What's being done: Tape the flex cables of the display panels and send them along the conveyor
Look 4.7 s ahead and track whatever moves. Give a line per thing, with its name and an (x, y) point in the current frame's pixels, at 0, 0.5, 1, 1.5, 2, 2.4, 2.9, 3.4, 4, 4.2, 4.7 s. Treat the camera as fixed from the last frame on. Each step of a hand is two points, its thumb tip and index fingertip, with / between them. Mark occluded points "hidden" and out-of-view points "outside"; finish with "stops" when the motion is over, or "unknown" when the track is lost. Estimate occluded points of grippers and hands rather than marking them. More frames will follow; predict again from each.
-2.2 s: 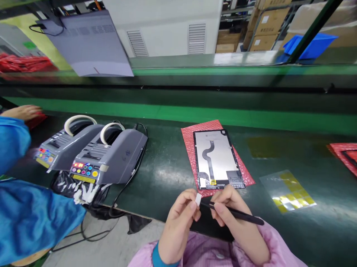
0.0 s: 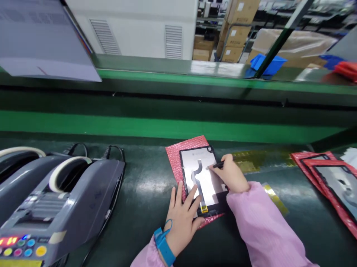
black tweezers: (218, 165) (221, 106) (282, 154) outside outside (296, 205) (298, 209) (290, 226) (290, 224) (291, 225) (299, 227)
display panel on red bubble wrap: (201, 178) (216, 117) (252, 121) stops
display panel on red bubble wrap: (339, 188) (339, 188) (339, 188) outside (342, 220) (207, 184) stops
left hand: (199, 216)/(202, 197) (185, 196)/(189, 183) (233, 203)/(237, 197) (355, 206)/(349, 211) (312, 212)/(292, 193) (201, 194)/(189, 179) (251, 245)/(273, 232) (263, 252)/(272, 229) (264, 253)/(273, 230) (272, 255)/(272, 230) (272, 255)/(271, 229)
right hand: (210, 165)/(221, 160) (212, 107)/(218, 104) (343, 215)/(349, 214) outside outside (284, 200)/(274, 195) (289, 201)/(273, 193) (277, 220)/(280, 225) (276, 218)/(281, 224) (277, 220)/(280, 223) (285, 220)/(289, 228)

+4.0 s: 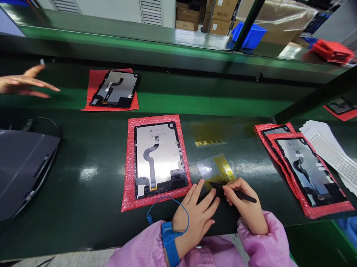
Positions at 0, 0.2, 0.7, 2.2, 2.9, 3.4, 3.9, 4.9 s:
black tweezers: (234, 192) (235, 193) (239, 194) (179, 199) (178, 198) (186, 194) (175, 178) (155, 150)
white tape strip: hidden hidden hidden hidden hidden hidden outside (134, 165)
yellow tape piece: (210, 184) (210, 184) (212, 184) (159, 192) stops
left hand: (210, 220)/(221, 200) (215, 222)/(220, 199) (217, 221)/(219, 199) (135, 209)/(145, 207) (140, 213)/(153, 211) (123, 227)/(132, 218) outside (140, 193)/(150, 180)
right hand: (223, 188)/(227, 193) (222, 190)/(227, 192) (227, 189)/(232, 195) (168, 195)/(172, 202) (167, 194)/(172, 201) (182, 195)/(185, 192) unknown

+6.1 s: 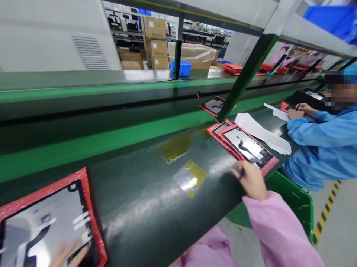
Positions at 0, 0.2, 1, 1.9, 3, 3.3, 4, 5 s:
black tweezers: (241, 174) (271, 184) (273, 158) (159, 187) (215, 186) (213, 186) (165, 226) (165, 228)
display panel on red bubble wrap: (62, 250) (48, 261) stops
display panel on red bubble wrap: (247, 147) (247, 147) (240, 157) (140, 199) stops
yellow tape piece: hidden hidden hidden hidden (197, 189) (196, 188) (142, 232) (144, 231)
right hand: (228, 168)/(234, 172) (261, 175)/(270, 182) (259, 157)/(268, 157) (146, 189)/(158, 184) (201, 189)/(206, 190) (202, 187)/(208, 190) (151, 225)/(158, 233) (151, 229)/(155, 233)

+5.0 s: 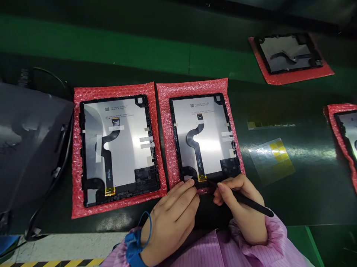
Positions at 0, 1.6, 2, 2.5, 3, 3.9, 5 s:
black tweezers: (243, 199) (252, 224) (260, 194) (209, 136) (211, 113) hidden hidden
display panel on red bubble wrap: (203, 137) (203, 137) (203, 137) (203, 137) (203, 137) (96, 101) (104, 148)
display panel on red bubble wrap: (290, 54) (290, 54) (290, 54) (290, 54) (290, 54) (290, 54) (187, 53)
white tape strip: hidden outside (202, 199) (187, 148) (186, 143) (18, 142) (86, 142)
yellow tape piece: (202, 179) (201, 180) (201, 180) (201, 180) (201, 180) (85, 230) (95, 185)
right hand: (218, 186)/(223, 193) (238, 215)/(226, 210) (204, 204)/(237, 188) (182, 145)/(202, 137) (194, 109)/(215, 107) unknown

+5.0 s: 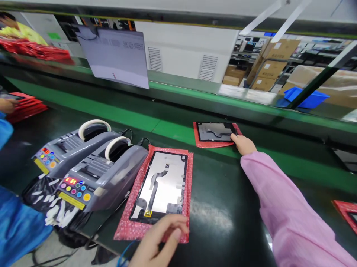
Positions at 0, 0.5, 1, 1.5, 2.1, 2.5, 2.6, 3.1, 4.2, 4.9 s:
black tweezers: hidden (244, 225) outside outside outside outside outside (268, 266) outside outside
display panel on red bubble wrap: (216, 133) (226, 176) (230, 204) stops
yellow tape piece: hidden hidden hidden (293, 257) (296, 263) outside (261, 260) (229, 239) (228, 240) (228, 243)
left hand: (179, 227)/(187, 221) (236, 189)/(226, 178) (212, 203)/(205, 187) outside/(298, 266) outside/(293, 252) outside outside/(253, 264) (212, 259)/(229, 250) (214, 258)/(227, 251) (223, 260)/(231, 253)
right hand: (238, 142)/(231, 140) (236, 216)/(229, 210) (325, 246)/(318, 246) outside outside outside (279, 263)/outside (243, 242)/(251, 260) (240, 239)/(249, 257) (238, 240)/(246, 257)

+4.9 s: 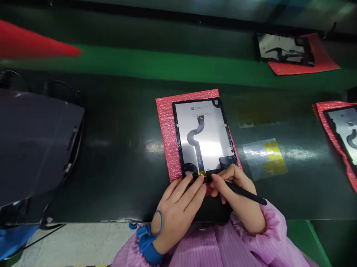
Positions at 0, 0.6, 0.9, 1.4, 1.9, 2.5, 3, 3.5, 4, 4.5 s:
black tweezers: (240, 191) (241, 190) (242, 189) (244, 188) (225, 142) (207, 134) (200, 127) (213, 109) (157, 22) hidden
display panel on red bubble wrap: (202, 137) (202, 137) (202, 137) (202, 137) (202, 137) (202, 137) (202, 137) (188, 142) (116, 29) (101, 24)
display panel on red bubble wrap: (290, 51) (290, 51) (290, 51) (290, 51) (290, 51) (290, 51) (290, 51) (290, 51) (290, 51) outside
white tape strip: hidden hidden outside (188, 182) (193, 160) (189, 142) (187, 144) (175, 140) hidden hidden
yellow tape piece: (202, 174) (202, 174) (202, 174) (202, 174) (202, 174) (202, 174) (202, 174) (196, 172) (111, 55) (95, 46)
left hand: (196, 198)/(205, 187) (169, 220)/(172, 202) outside (186, 224)/(190, 196) (193, 190)/(199, 168) (187, 172)/(195, 162) (194, 172)/(195, 160) (185, 172)/(187, 155) (154, 157)/(158, 142) (157, 151)/(163, 137)

